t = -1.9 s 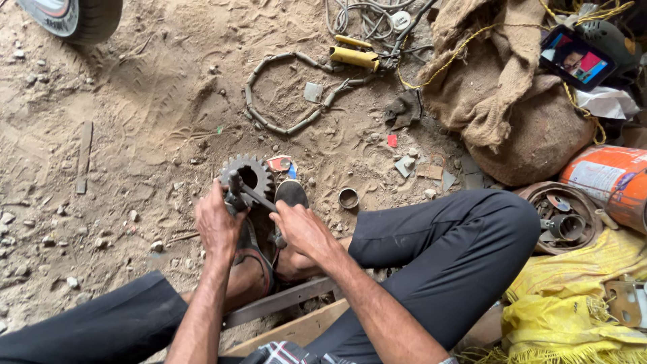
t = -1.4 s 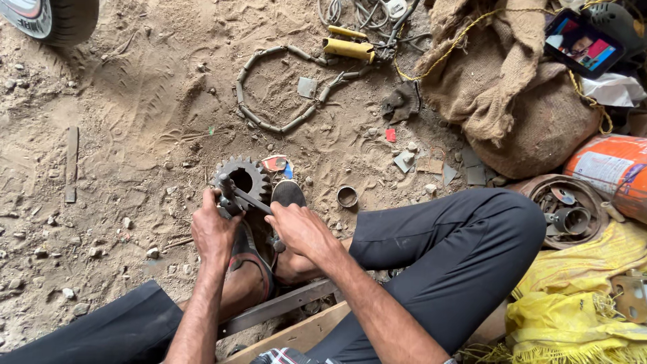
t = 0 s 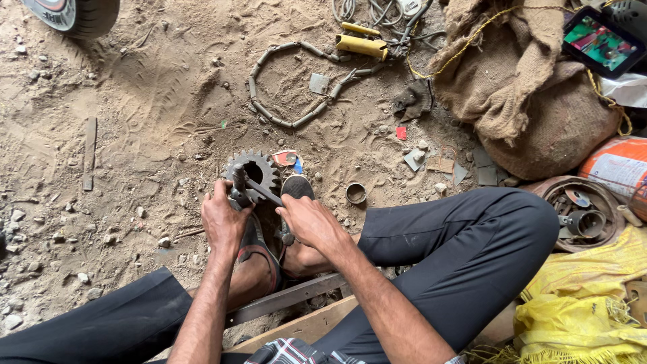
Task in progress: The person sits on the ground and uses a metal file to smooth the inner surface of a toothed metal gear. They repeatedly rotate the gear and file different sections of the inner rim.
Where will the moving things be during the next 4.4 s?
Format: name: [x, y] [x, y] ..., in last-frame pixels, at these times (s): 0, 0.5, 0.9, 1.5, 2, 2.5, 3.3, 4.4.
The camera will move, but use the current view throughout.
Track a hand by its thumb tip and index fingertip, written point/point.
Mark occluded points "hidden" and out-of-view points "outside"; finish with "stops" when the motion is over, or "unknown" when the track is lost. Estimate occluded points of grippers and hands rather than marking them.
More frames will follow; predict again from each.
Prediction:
metal-handled ball-peen hammer: [267, 193] [265, 192] [266, 192] [268, 193] [268, 195] [272, 188] [279, 197] [279, 199]
short steel sleeve ring: [240, 198] [239, 198] [240, 198] [241, 198] [242, 196] [232, 189] [233, 171] [247, 166]
left hand: [252, 204]/[232, 186] [252, 205]/[231, 187] [253, 205]/[232, 187] [253, 204]/[232, 187] [252, 212]/[233, 189] [245, 196]/[225, 173] [243, 177]/[217, 152] [241, 169]/[242, 152]

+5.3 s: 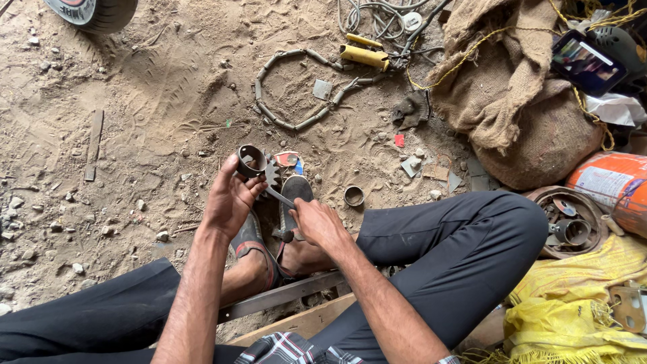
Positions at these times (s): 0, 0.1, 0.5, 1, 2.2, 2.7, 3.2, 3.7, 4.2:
metal-handled ball-peen hammer: [282, 198] [282, 198] [282, 200] [283, 200] [284, 195] [266, 187] stops
short steel sleeve ring: [251, 161] [253, 160] [262, 164] [257, 160] [261, 167] [243, 183] [239, 185] [243, 184] [244, 185]
left hand: [234, 158]/[253, 156] [239, 159]/[254, 152] [271, 177]/[262, 151] [253, 164]/[257, 154] [255, 178]/[264, 147] [252, 191]/[221, 168] [250, 192]/[236, 176] [254, 195]/[236, 174] [255, 196]/[236, 173]
right hand: [290, 209]/[301, 212] [290, 209]/[301, 212] [291, 211]/[300, 213] [291, 211]/[303, 214] [290, 205]/[302, 207] [277, 202]/[290, 202] [277, 207]/[289, 202] [278, 206]/[287, 197] [279, 204]/[291, 204]

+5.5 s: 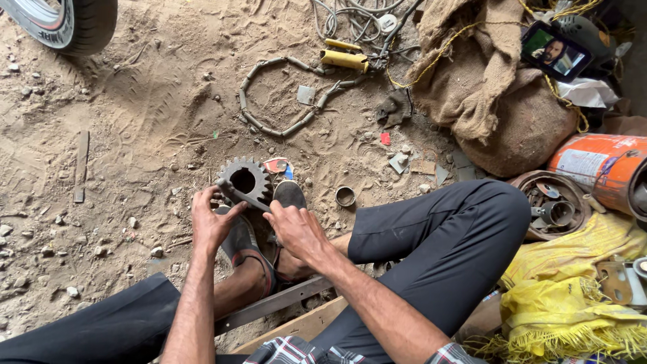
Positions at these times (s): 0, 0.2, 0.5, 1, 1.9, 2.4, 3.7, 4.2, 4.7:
metal-handled ball-peen hammer: [252, 200] [256, 196] [258, 197] [259, 197] [254, 189] [258, 195] [273, 193] stops
short steel sleeve ring: [228, 196] [234, 197] [230, 196] [231, 196] [228, 197] [231, 198] [232, 174] [231, 175] [228, 179]
left hand: [246, 208]/[221, 190] [248, 208]/[223, 190] [248, 208]/[224, 188] [247, 208]/[225, 188] [243, 208]/[221, 187] [246, 208]/[226, 186] [250, 185]/[228, 163] [222, 176]/[222, 161] [208, 175]/[231, 160]
right hand: [264, 215]/[277, 212] [269, 210]/[282, 214] [269, 211]/[282, 212] [270, 211]/[283, 213] [268, 206]/[279, 213] [268, 208]/[280, 212] [282, 204]/[290, 212] stops

